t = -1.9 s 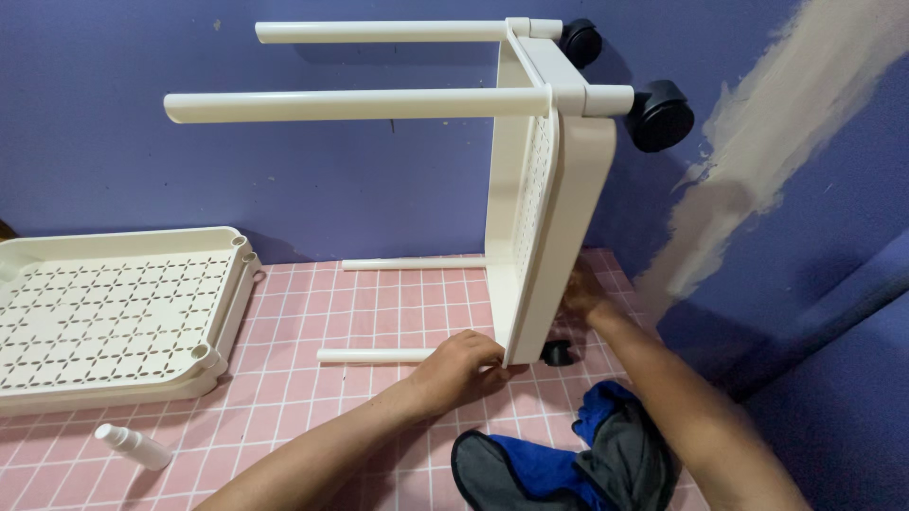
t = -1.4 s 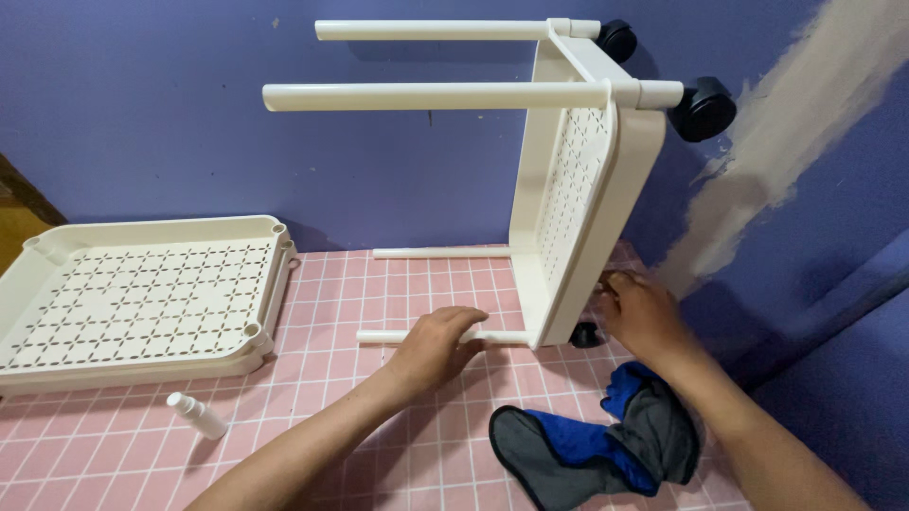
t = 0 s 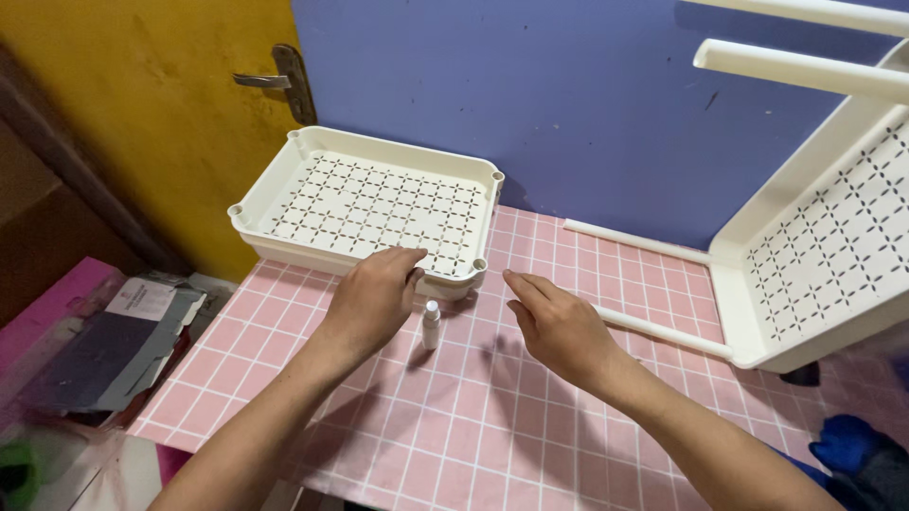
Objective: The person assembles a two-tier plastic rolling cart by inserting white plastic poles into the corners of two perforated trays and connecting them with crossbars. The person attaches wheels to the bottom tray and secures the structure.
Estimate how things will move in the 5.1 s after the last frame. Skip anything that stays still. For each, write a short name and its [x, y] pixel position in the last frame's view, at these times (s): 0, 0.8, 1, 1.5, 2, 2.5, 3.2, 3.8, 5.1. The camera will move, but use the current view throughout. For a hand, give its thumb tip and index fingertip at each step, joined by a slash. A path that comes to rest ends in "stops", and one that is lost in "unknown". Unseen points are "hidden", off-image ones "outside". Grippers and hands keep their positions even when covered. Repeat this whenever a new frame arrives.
white cart base tray with poles and black wheels: [824, 241] [824, 241] [824, 241] [824, 241] [824, 241] [824, 241] [824, 241] [824, 241] outside
white perforated plastic tray: [375, 207] [371, 204] [367, 204] [390, 164] [479, 77] [518, 100] [571, 147] [587, 149] [610, 166]
left hand: [417, 272]/[421, 254] [372, 262]/[377, 264] [368, 253]/[371, 260] [366, 211]/[379, 202] [414, 156]/[425, 135] [517, 143]/[505, 126] [577, 197]/[569, 187] [589, 197]/[583, 194] [695, 78]/[689, 9]
right hand: [512, 306]/[507, 274] [471, 272]/[466, 261] [469, 260]/[463, 250] [490, 210]/[503, 162] [497, 238]/[535, 170] [507, 278]/[550, 200] [538, 297]/[569, 239] [548, 297]/[579, 241] [781, 77]/[790, 48]

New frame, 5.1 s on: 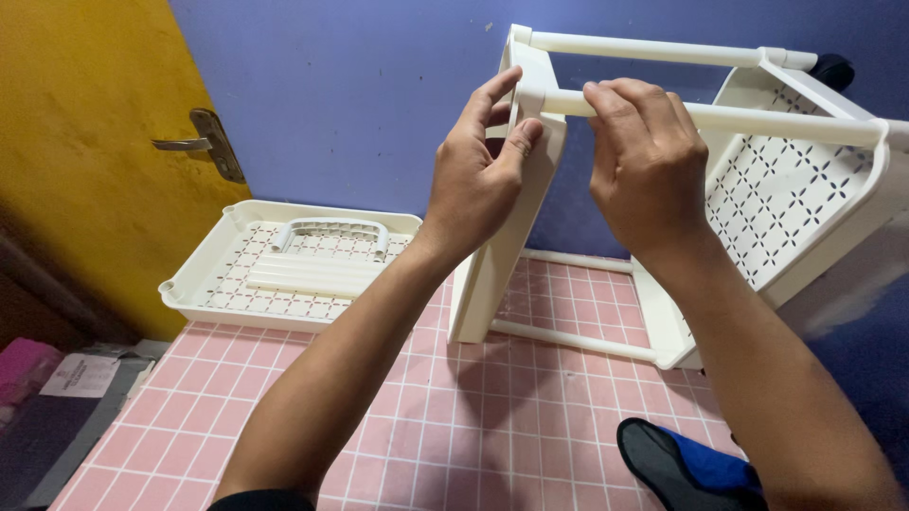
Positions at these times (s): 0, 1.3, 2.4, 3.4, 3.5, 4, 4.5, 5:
white cart base tray with poles and black wheels: [767, 199] [763, 208] [751, 217] [746, 212] [747, 212] [749, 212] [743, 210] [733, 209]
left hand: [530, 124]/[516, 70] [527, 250]/[480, 182] [457, 345]/[475, 328] [496, 346]/[488, 334] [490, 343]/[489, 330] [489, 342]/[491, 329] [469, 342]/[473, 321] [471, 343]/[480, 333]
right hand: [598, 117]/[593, 96] [577, 221]/[580, 213] [511, 343]/[506, 333] [509, 339]/[518, 320] [510, 340]/[518, 319] [508, 340]/[517, 315] [515, 344]/[519, 322] [514, 340]/[514, 328]

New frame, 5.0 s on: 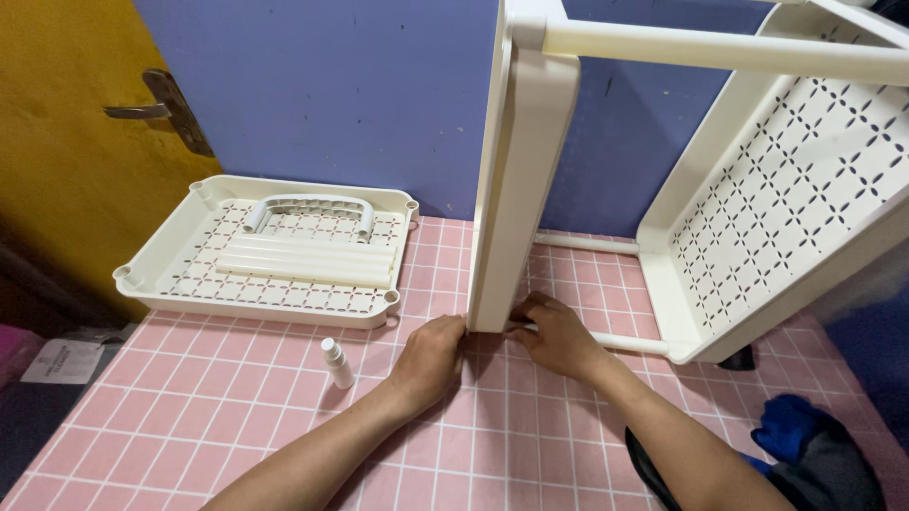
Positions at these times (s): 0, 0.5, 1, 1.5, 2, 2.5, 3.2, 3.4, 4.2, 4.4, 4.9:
white cart base tray with poles and black wheels: [770, 192] [775, 191] [815, 195] [815, 195] [815, 195] [755, 202] [758, 231] [766, 230] [794, 225] [798, 231] [876, 283]
white perforated plastic tray: [520, 173] [519, 174] [520, 177] [520, 177] [520, 177] [514, 166] [523, 179] [524, 178] [527, 185] [528, 194] [525, 221]
left hand: [463, 339]/[473, 327] [461, 336]/[473, 325] [448, 300]/[454, 252] [448, 166]/[446, 124] outside outside outside outside outside outside outside
right hand: [511, 333]/[511, 320] [510, 335]/[511, 320] [572, 275]/[586, 234] [676, 179]/[671, 152] [686, 149]/[684, 155] outside outside outside outside outside outside

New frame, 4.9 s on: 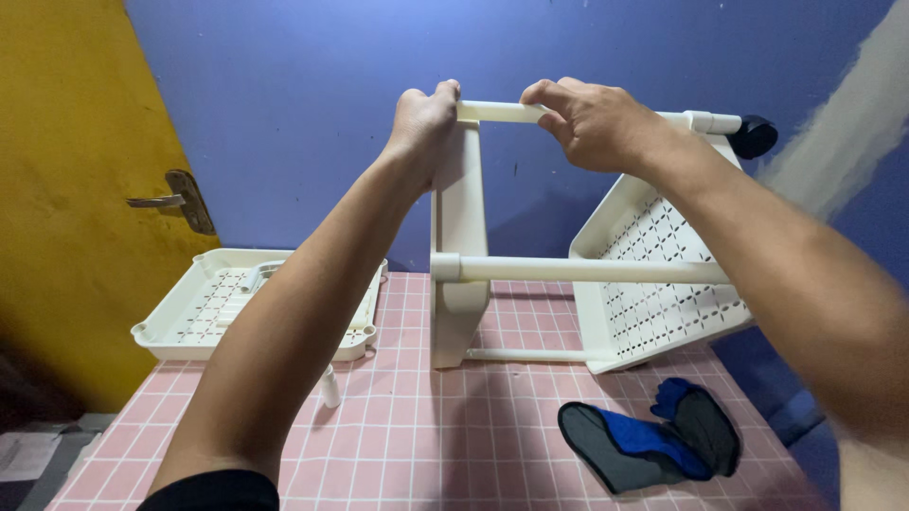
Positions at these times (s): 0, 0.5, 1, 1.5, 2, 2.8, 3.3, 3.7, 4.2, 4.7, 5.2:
white cart base tray with poles and black wheels: [668, 270] [658, 282] [678, 309] [635, 303] [630, 305] [624, 294] [640, 303] [641, 307] [649, 298] [653, 222] [658, 193]
white perforated plastic tray: [459, 248] [455, 273] [455, 314] [450, 315] [456, 319] [455, 315] [457, 310] [453, 308] [449, 302] [448, 221] [430, 198]
left hand: [454, 78]/[459, 114] [457, 141]/[444, 119] [450, 258]/[443, 222] [445, 352]/[439, 313] [432, 315]/[453, 340] [432, 310]/[457, 334] [442, 250]/[450, 276] [451, 259]/[456, 265] [448, 252]/[453, 259] [454, 263]/[450, 245] [434, 291]/[444, 258]
right hand: [543, 118]/[528, 101] [555, 183]/[539, 153] [560, 282]/[529, 259] [543, 367]/[518, 342] [520, 393]/[537, 373] [515, 395]/[537, 376] [639, 244]/[666, 226] [636, 259]/[664, 263] [648, 255]/[675, 253] [686, 242]/[727, 211] [640, 282]/[701, 243]

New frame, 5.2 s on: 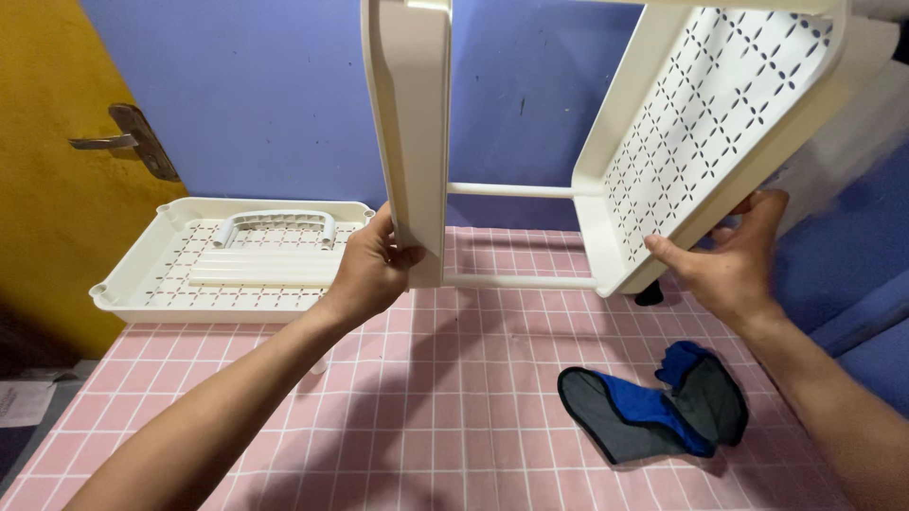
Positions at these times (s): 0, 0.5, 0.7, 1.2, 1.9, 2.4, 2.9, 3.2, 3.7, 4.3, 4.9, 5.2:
white cart base tray with poles and black wheels: [689, 128] [672, 172] [671, 190] [673, 224] [661, 265] [640, 268] [644, 269] [647, 266] [637, 267] [638, 267] [638, 264] [644, 270]
white perforated plastic tray: [412, 135] [409, 173] [410, 188] [400, 227] [410, 262] [418, 273] [423, 275] [425, 271] [433, 277] stops
left hand: [418, 248]/[428, 209] [418, 289]/[427, 271] [419, 297]/[426, 286] [416, 323]/[410, 312] [417, 304]/[424, 313] [417, 299]/[431, 297] [403, 344]/[409, 320] [395, 432]/[407, 372] [431, 449]/[420, 425] [424, 448]/[420, 423] [425, 443]/[421, 423] [432, 442]/[424, 422]
right hand: [654, 235]/[733, 190] [631, 280]/[694, 243] [627, 290]/[688, 252] [627, 323]/[653, 275] [633, 331]/[645, 288] [634, 333]/[638, 293] [687, 359]/[680, 325] [644, 454]/[659, 440] [468, 450]/[469, 424] [464, 452]/[464, 424] [467, 447]/[476, 430] [474, 446]/[469, 427]

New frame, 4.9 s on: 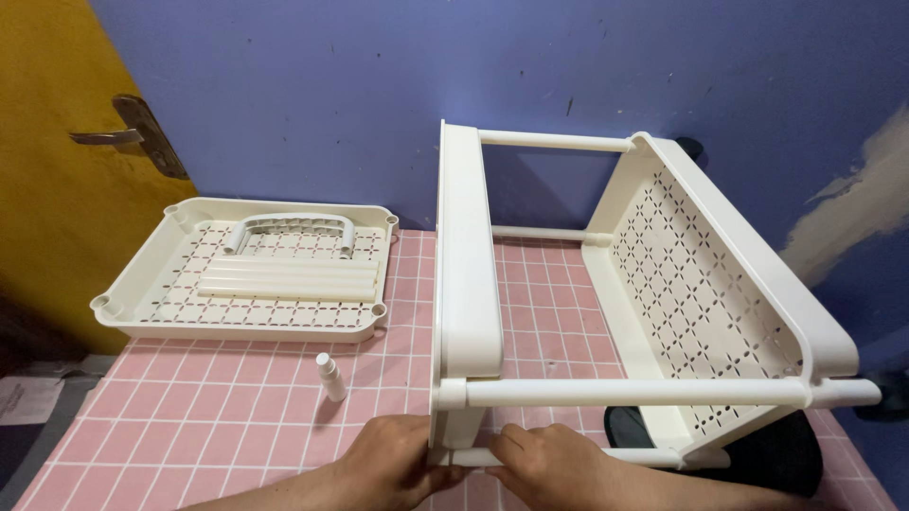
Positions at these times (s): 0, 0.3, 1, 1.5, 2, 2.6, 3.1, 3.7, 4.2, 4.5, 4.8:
white cart base tray with poles and black wheels: [693, 291] [696, 297] [693, 294] [691, 292] [692, 296] [690, 292] [750, 221] [713, 159] [636, 114] [607, 114] [585, 124]
white perforated plastic tray: [466, 291] [469, 293] [466, 292] [465, 293] [473, 294] [462, 298] [471, 349] [492, 360] [513, 312] [533, 309] [524, 302]
left hand: [457, 476]/[451, 452] [461, 473]/[452, 449] [431, 470]/[428, 462] [426, 476]/[435, 470] [459, 372]/[426, 287] [444, 289]/[455, 267] [418, 424]/[420, 363] [509, 497]/[500, 439] [589, 410]/[575, 393] [582, 383]/[603, 398] [587, 378]/[606, 392]
right hand: [496, 477]/[505, 459] [501, 475]/[496, 453] [499, 481]/[523, 459] [499, 484]/[514, 453] [689, 444]/[721, 451] [688, 420]/[761, 373] [811, 359]/[895, 349] [820, 242]/[893, 221] [772, 158]/[831, 130] [719, 159]/[764, 133] [689, 165]/[731, 139]

